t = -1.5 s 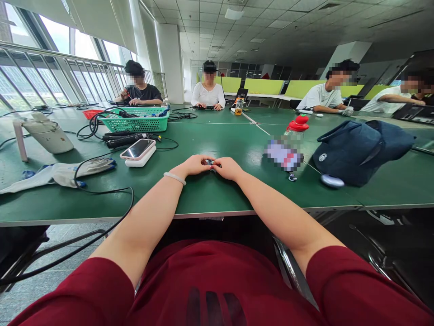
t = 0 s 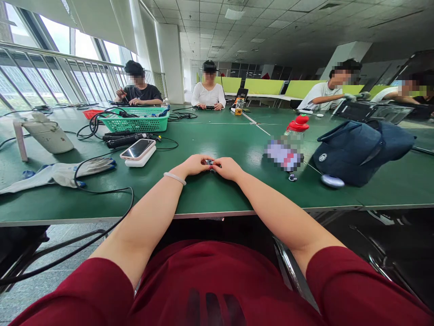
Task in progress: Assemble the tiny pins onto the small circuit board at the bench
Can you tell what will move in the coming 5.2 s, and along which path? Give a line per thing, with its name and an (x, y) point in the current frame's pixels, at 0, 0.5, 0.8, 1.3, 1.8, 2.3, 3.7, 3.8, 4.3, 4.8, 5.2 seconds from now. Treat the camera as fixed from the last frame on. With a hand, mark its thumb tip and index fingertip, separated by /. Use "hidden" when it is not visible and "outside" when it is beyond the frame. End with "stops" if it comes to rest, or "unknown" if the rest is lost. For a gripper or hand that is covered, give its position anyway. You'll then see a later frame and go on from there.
left hand: (211, 168)/(213, 161) (211, 168)/(214, 162) (211, 168)/(214, 162) (210, 166)/(213, 162) (211, 165)/(207, 168) (211, 167)/(209, 167) (212, 167)/(212, 163) (211, 166)/(212, 162) (211, 166)/(210, 163) (213, 165)/(212, 163) (211, 163)/(213, 159)
right hand: (212, 166)/(213, 170) (212, 166)/(211, 167) (212, 167)/(211, 167) (213, 164)/(211, 165) (213, 163)/(214, 167) (212, 164)/(215, 167) (213, 161)/(212, 164) stops

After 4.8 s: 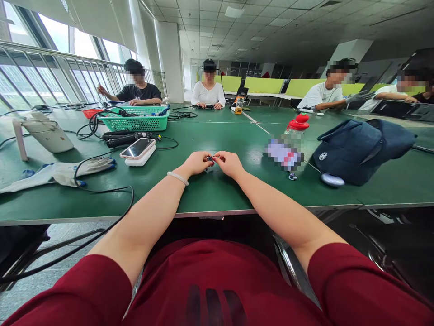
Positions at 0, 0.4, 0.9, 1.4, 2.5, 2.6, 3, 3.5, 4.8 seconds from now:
small blue circuit board: (210, 158) (211, 157) (212, 159) (212, 159) (211, 159) (211, 159) (201, 154) (200, 153) (203, 157)
left hand: (213, 164)/(212, 162) (212, 162)/(214, 158) (211, 163)/(216, 158) (211, 163)/(216, 152) (213, 163)/(209, 165) (213, 163)/(209, 164) (204, 155)/(201, 160) (203, 156)/(204, 154) (204, 161)/(207, 159)
right hand: (214, 158)/(213, 160) (215, 160)/(213, 161) (215, 161)/(214, 163) (215, 161)/(212, 160) (215, 159)/(212, 160) (215, 158)/(212, 160) (211, 167)/(208, 162) (209, 169)/(206, 170) (211, 163)/(212, 165)

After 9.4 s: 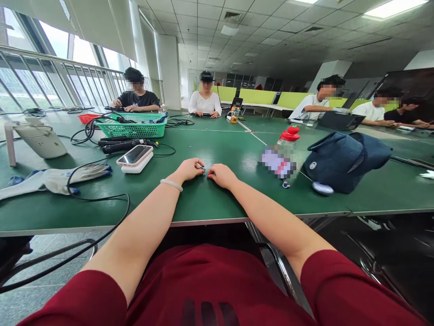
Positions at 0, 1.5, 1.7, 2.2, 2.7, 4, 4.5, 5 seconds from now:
small clear bag of pins: (207, 173) (204, 171) (204, 171) (204, 174) (203, 176) (197, 176) (199, 176) (205, 178)
right hand: (208, 176)/(208, 177) (207, 175)/(206, 177) (207, 175)/(206, 177) (207, 171)/(205, 172) (205, 170)/(202, 171) (199, 180)/(194, 179) (202, 178)/(198, 180) (207, 175)/(203, 178)

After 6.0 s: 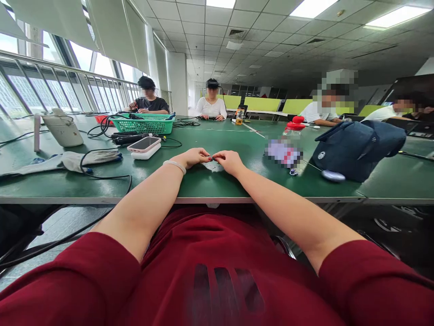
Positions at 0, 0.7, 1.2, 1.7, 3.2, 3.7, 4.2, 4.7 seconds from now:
right hand: (215, 159)/(211, 158) (217, 156)/(212, 157) (215, 157)/(212, 158) (216, 156)/(212, 157) (222, 166)/(220, 164) (222, 165)/(223, 166) (219, 158)/(218, 159) (216, 160)/(215, 162)

